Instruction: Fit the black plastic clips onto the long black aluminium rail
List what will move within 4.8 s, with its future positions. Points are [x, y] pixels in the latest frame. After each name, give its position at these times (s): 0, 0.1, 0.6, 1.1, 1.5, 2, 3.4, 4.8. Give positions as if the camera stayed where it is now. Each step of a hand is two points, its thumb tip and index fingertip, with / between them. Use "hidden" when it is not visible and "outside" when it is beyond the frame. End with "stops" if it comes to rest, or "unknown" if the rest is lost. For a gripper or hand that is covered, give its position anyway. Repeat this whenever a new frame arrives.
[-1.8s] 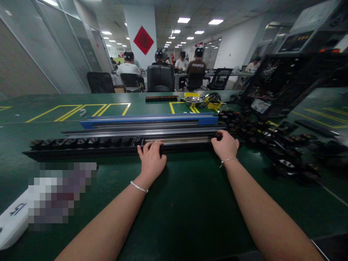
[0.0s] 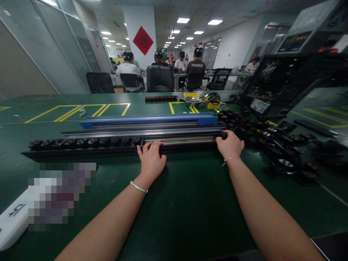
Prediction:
black plastic clip: [224, 136] [224, 136] [226, 135] [228, 135] [228, 135] [231, 135] [237, 136] [243, 135]
right hand: [221, 138]/[221, 133] [220, 138]/[222, 133] [222, 138]/[224, 133] [223, 138]/[227, 134] [223, 138]/[227, 135] [225, 138]/[230, 135] [230, 139]/[236, 133] [237, 138]/[241, 134]

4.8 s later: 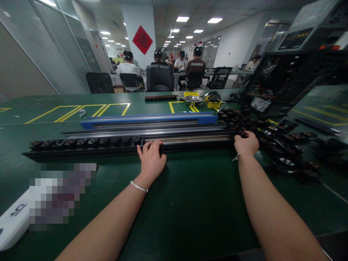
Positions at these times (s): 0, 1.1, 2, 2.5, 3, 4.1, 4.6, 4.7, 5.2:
black plastic clip: [244, 134] [262, 138] hidden hidden hidden hidden hidden hidden hidden
black plastic clip: [138, 141] [138, 141] [137, 139] [141, 139] [143, 139] [146, 139] [148, 139] stops
left hand: [161, 155]/[163, 144] [161, 155]/[163, 144] [152, 145]/[142, 137] [154, 145]/[148, 137] [155, 145]/[149, 137] [157, 147]/[153, 142] stops
right hand: [237, 137]/[242, 132] [255, 140]/[261, 136] [222, 135]/[223, 127] [220, 136]/[215, 132] stops

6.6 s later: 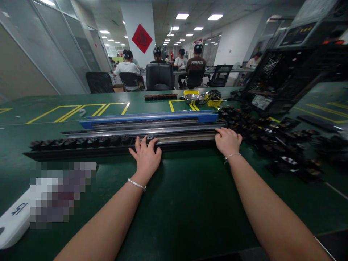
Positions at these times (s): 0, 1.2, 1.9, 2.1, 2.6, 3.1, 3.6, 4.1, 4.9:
black plastic clip: [151, 138] [154, 137] [155, 138] [156, 138] [158, 138] [159, 137] [161, 138] [163, 138] [164, 138]
right hand: [219, 134]/[215, 130] [219, 135]/[214, 130] [219, 134]/[215, 130] [219, 134]/[215, 130] [219, 134]/[215, 130] [219, 134]/[215, 130] [219, 134]/[215, 131] [219, 134]/[215, 130] [197, 139]/[192, 133]

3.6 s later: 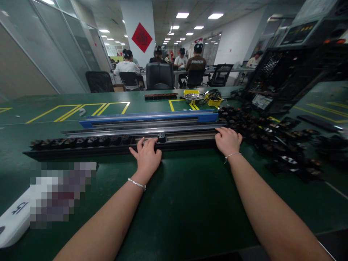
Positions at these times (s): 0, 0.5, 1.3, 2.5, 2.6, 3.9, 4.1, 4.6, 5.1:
black plastic clip: [162, 137] [163, 137] [165, 137] [167, 137] [168, 137] [172, 137] stops
right hand: [219, 133]/[215, 130] [219, 134]/[215, 130] [197, 138]/[193, 133] [178, 151]/[170, 142] [178, 151]/[170, 141] [180, 149]/[174, 141] stops

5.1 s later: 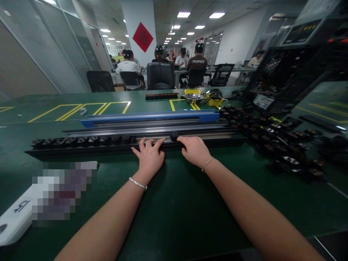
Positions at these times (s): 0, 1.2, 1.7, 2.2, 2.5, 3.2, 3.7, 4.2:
black plastic clip: [174, 136] [178, 136] [178, 136] [181, 136] [182, 136] [185, 136] stops
right hand: [184, 148]/[177, 141] [189, 146]/[181, 141] [189, 146]/[182, 141] [191, 146]/[184, 140] [192, 146]/[185, 140] [195, 146]/[188, 140] stops

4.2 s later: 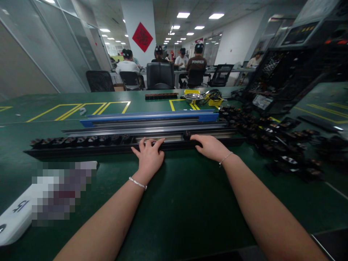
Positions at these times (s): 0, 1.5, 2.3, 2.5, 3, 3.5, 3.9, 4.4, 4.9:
black plastic clip: [187, 135] [190, 135] [193, 135] [194, 135] [195, 135] [196, 135] [198, 135] stops
right hand: [197, 146]/[189, 140] [200, 145]/[193, 139] [202, 144]/[195, 140] [203, 144]/[196, 140] [204, 144]/[197, 140] [205, 143]/[199, 140] [207, 142]/[200, 140] stops

